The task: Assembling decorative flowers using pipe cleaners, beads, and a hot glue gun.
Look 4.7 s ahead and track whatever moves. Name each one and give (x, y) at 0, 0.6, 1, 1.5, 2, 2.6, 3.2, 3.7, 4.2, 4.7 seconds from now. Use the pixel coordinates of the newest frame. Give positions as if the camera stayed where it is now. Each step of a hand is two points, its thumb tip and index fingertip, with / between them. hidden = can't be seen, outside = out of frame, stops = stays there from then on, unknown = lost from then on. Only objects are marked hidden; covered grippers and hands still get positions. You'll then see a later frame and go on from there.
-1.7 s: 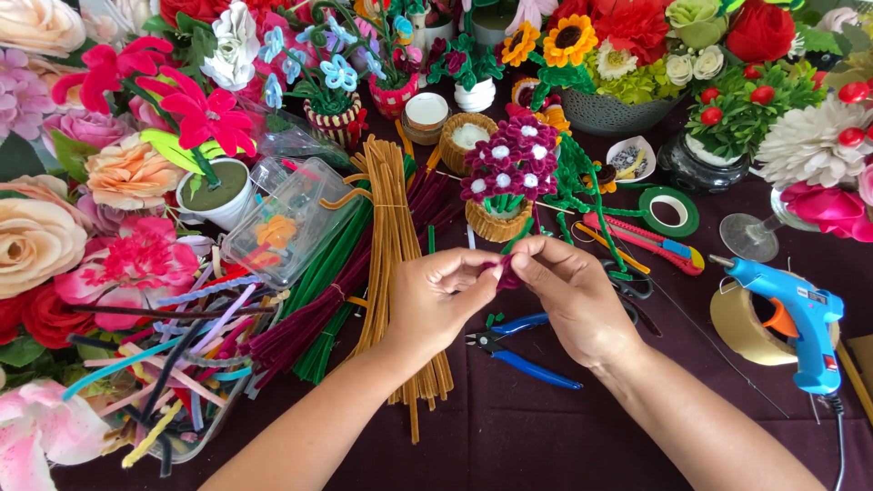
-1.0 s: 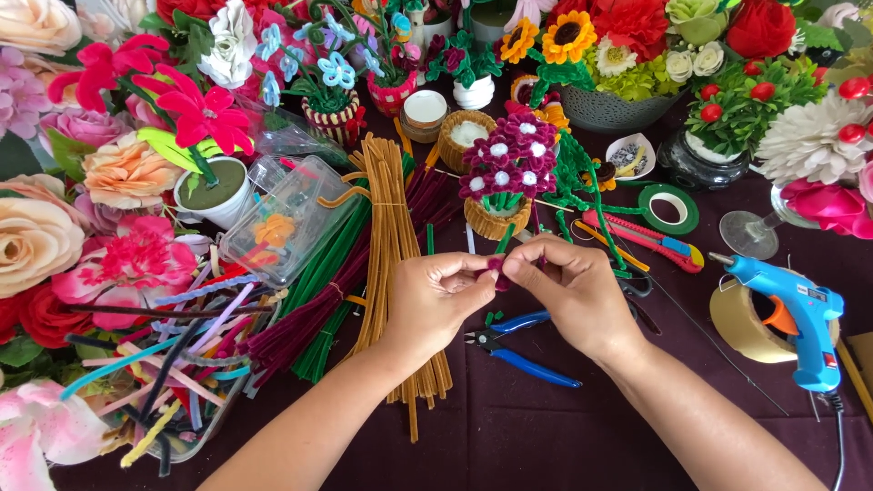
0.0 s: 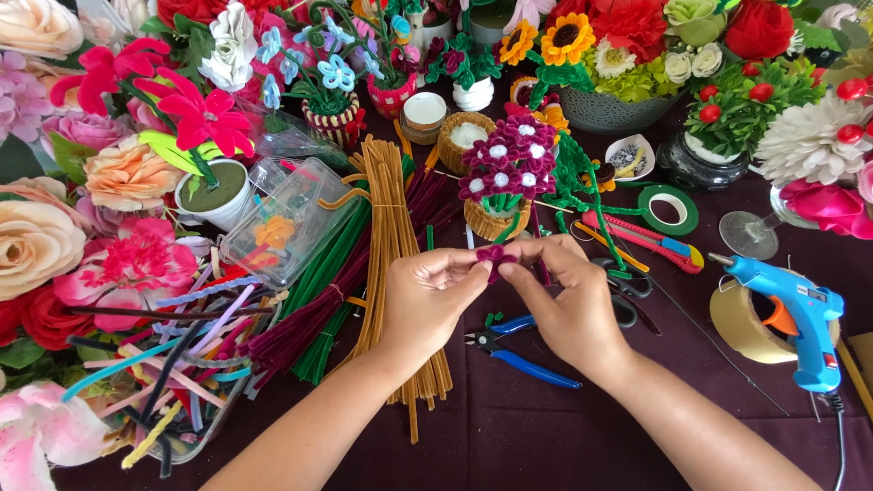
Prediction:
purple pipe cleaner flower with green stem: (495, 259) (500, 259) (513, 275) (520, 286) (515, 295) (511, 314) (495, 271) (497, 279) (494, 266) (492, 268)
left hand: (491, 269)/(494, 252) (491, 268)/(485, 269) (493, 277)/(490, 277) (501, 282)/(496, 289) (505, 301)/(497, 307) (503, 309)/(500, 312) (491, 275)/(492, 260) (490, 270)/(488, 280) (492, 279)/(505, 252) (496, 276)/(502, 255)
right hand: (502, 266)/(501, 256) (506, 283)/(516, 224) (496, 293)/(496, 260) (501, 299)/(495, 281) (504, 326)/(490, 309) (506, 318)/(495, 312) (511, 291)/(504, 260) (521, 278)/(514, 280) (516, 266)/(510, 266) (510, 272)/(504, 275)

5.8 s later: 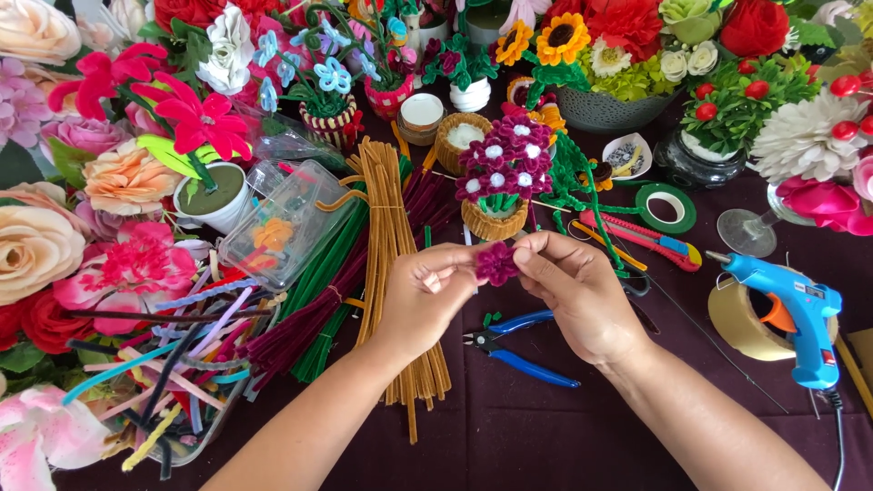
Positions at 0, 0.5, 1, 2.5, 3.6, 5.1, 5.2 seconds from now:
purple pipe cleaner flower with green stem: (495, 263) (474, 247) (396, 200) (446, 263) (456, 276) (453, 279) (447, 276)
short white pipe cleaner: (468, 237) (468, 237) (468, 237) (492, 256) (496, 260) stops
left hand: (479, 275)/(499, 253) (482, 256)/(482, 247) (410, 209)/(410, 204) (489, 267)/(490, 259) (491, 262)/(491, 259) stops
right hand: (514, 251)/(510, 259) (475, 274)/(461, 261) (461, 303)/(450, 315) (517, 245)/(503, 243) (505, 249)/(505, 247) (502, 254)/(500, 251) (509, 252)/(505, 257)

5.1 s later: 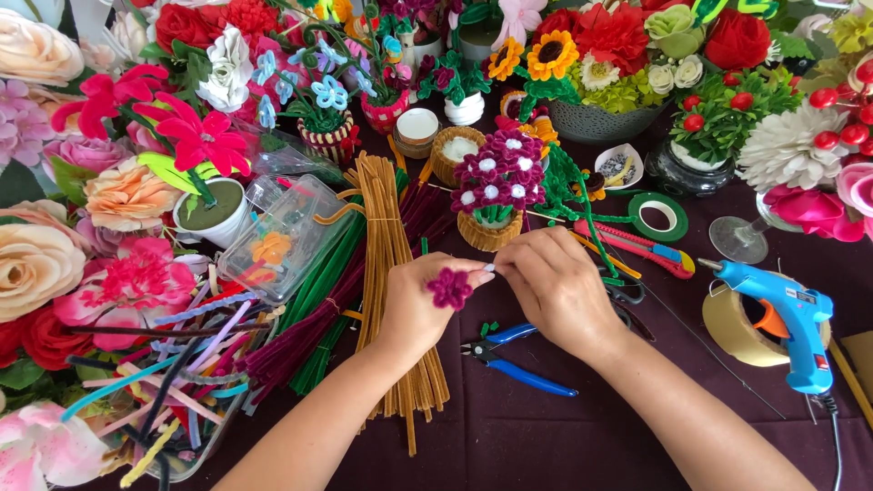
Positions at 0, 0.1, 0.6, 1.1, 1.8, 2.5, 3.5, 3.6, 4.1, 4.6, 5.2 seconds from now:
purple pipe cleaner flower with green stem: (449, 288) (444, 285) (452, 298) (442, 289) (439, 291) (443, 295) (428, 283) (426, 279) (424, 277) (385, 255) (399, 263)
short white pipe cleaner: (490, 267) (494, 265) (492, 268) (490, 260) (490, 263) (489, 270) (493, 259) (489, 258) (488, 258) (448, 224) (462, 238)
blue-handled wire cutters: (511, 355) (511, 355) (511, 355) (511, 355) (511, 355) (511, 355) (511, 355) (511, 355) (511, 355) (503, 347) (496, 276)
left hand: (488, 273)/(488, 270) (492, 273)/(489, 272) (488, 278)/(488, 277) (483, 274)/(483, 273) (489, 278)/(486, 272) (487, 280)/(488, 271) (487, 272)/(488, 269) (482, 271)/(481, 267) (483, 268)/(483, 263) (443, 245)/(444, 230) (463, 249)/(459, 239)
right hand: (497, 263)/(495, 260) (503, 261)/(500, 266) (500, 262)/(498, 256) (503, 255)/(500, 249) (500, 261)/(497, 253) (497, 266)/(492, 258) (511, 251)/(495, 254) (511, 249)/(500, 238) (494, 257)/(485, 251) (515, 374)/(508, 318) (491, 294)/(492, 255)

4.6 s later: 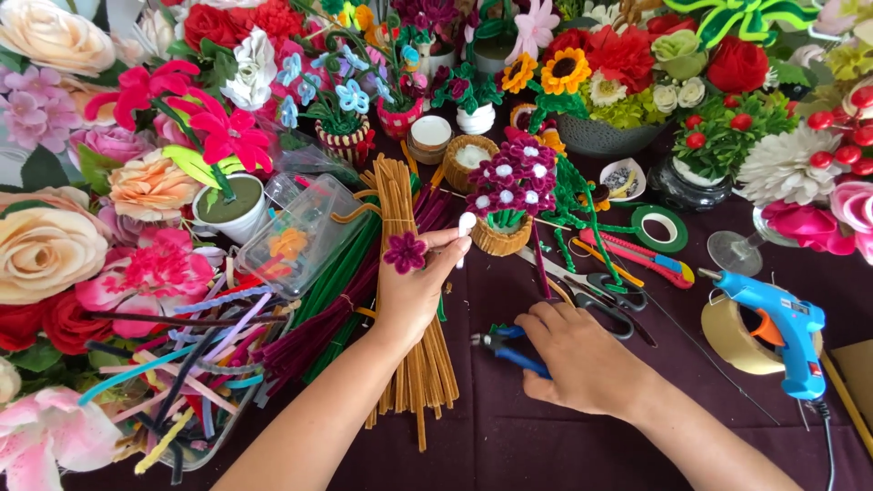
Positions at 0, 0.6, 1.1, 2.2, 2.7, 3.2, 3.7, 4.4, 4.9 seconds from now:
purple pipe cleaner flower with green stem: (405, 252) (419, 261) (422, 265) (425, 254) (405, 243) (440, 270) (448, 272) (500, 267) (493, 252)
short white pipe cleaner: (465, 226) (480, 239) (482, 242) hidden hidden (447, 245) stops
small white coiled flower center: hidden hidden hidden (489, 264) (497, 269) (507, 275) (512, 275) (540, 259) (533, 323)
blue-handled wire cutters: (513, 348) (512, 277) (512, 278) (520, 296) (496, 322) (505, 328) stops
left hand: (462, 245)/(462, 231) (482, 249)/(478, 240) (480, 253)/(478, 245) (476, 241)/(472, 236) (470, 243)/(472, 242) (512, 272)/(514, 274) (516, 279)/(517, 275) (506, 275)/(509, 285) (487, 265)/(496, 272)
right hand: (524, 375)/(517, 320) (506, 294)/(506, 258) (500, 295)/(505, 260) (516, 310)/(517, 287) (489, 343)/(500, 298) (488, 293)/(501, 261) (513, 277)/(520, 281) (550, 257)/(543, 257) (535, 316)/(527, 311)

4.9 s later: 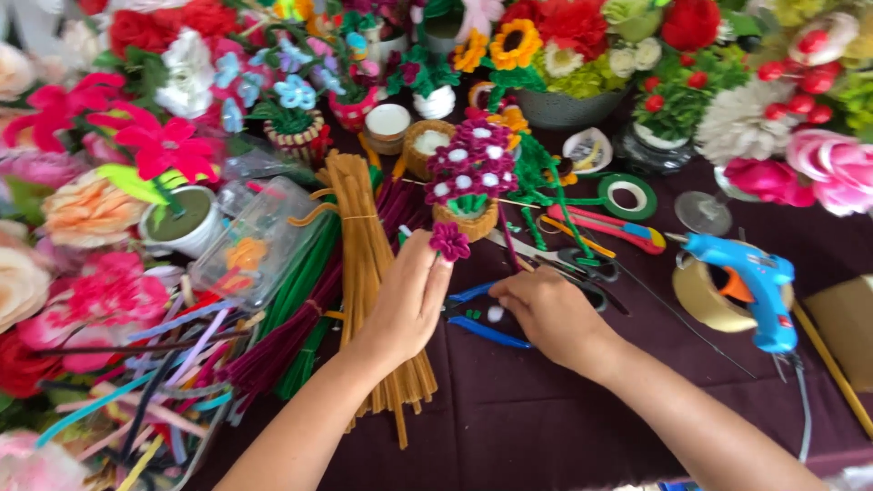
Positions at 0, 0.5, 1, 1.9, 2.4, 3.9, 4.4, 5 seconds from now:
purple pipe cleaner flower with green stem: (449, 241) (468, 266) (469, 266) (457, 257) stops
blue hot glue gun: (754, 274) (750, 274) (772, 276) (538, 309) stops
left hand: (443, 255)/(455, 261) (467, 280)/(470, 270) (467, 275)/(475, 265) (446, 266)/(449, 250) stops
right hand: (503, 300)/(495, 296) (742, 304)/(766, 332) (756, 324)/(742, 315) (539, 343)/(546, 310) (540, 340)/(550, 299) (544, 337)/(547, 300) (543, 337)/(552, 329) (544, 338)/(551, 310)

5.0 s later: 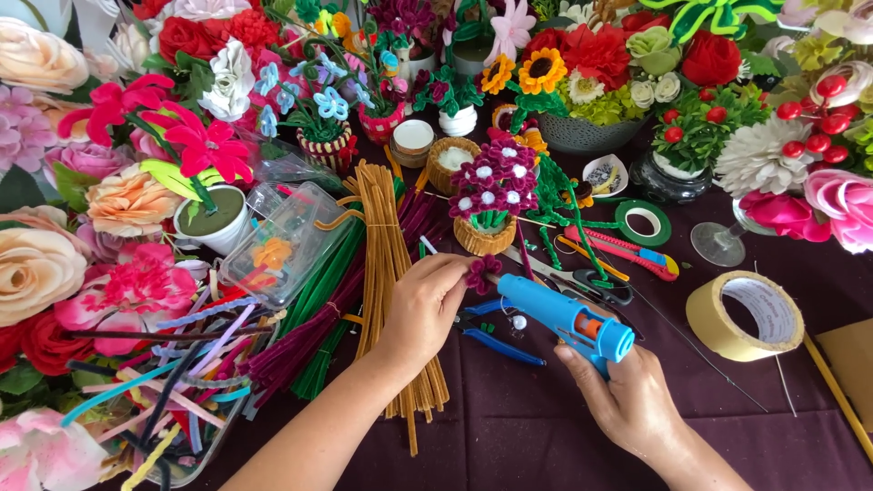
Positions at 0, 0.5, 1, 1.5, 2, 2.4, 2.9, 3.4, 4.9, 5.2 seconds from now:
purple pipe cleaner flower with green stem: (483, 274) (483, 275) (477, 268) (480, 264) (450, 243) (459, 248) (466, 254) (453, 245) (458, 261) (458, 251)
small white coiled flower center: (518, 322) (518, 322) (518, 322) (518, 322) (518, 322) (518, 322) (515, 318) hidden hidden (462, 249)
blue hot glue gun: (567, 321) (568, 319) (602, 310) (792, 320) (788, 298) (779, 303) stops
left hand: (469, 278)/(478, 263) (471, 278)/(478, 266) (472, 272)/(480, 266) (479, 279)/(480, 259) (456, 259)/(463, 253) (461, 263)/(472, 252) (465, 263)/(474, 254) (453, 253)/(462, 247) (457, 259)/(470, 251) (453, 252)/(465, 251)
right hand: (562, 355)/(570, 328) (565, 354)/(577, 358) (597, 338)/(572, 339) (775, 340)/(763, 349) (782, 310)/(822, 332) (552, 333)/(542, 322) (517, 321)/(506, 314) (504, 304)/(494, 298) (475, 252)/(453, 245) (487, 235)/(475, 237)

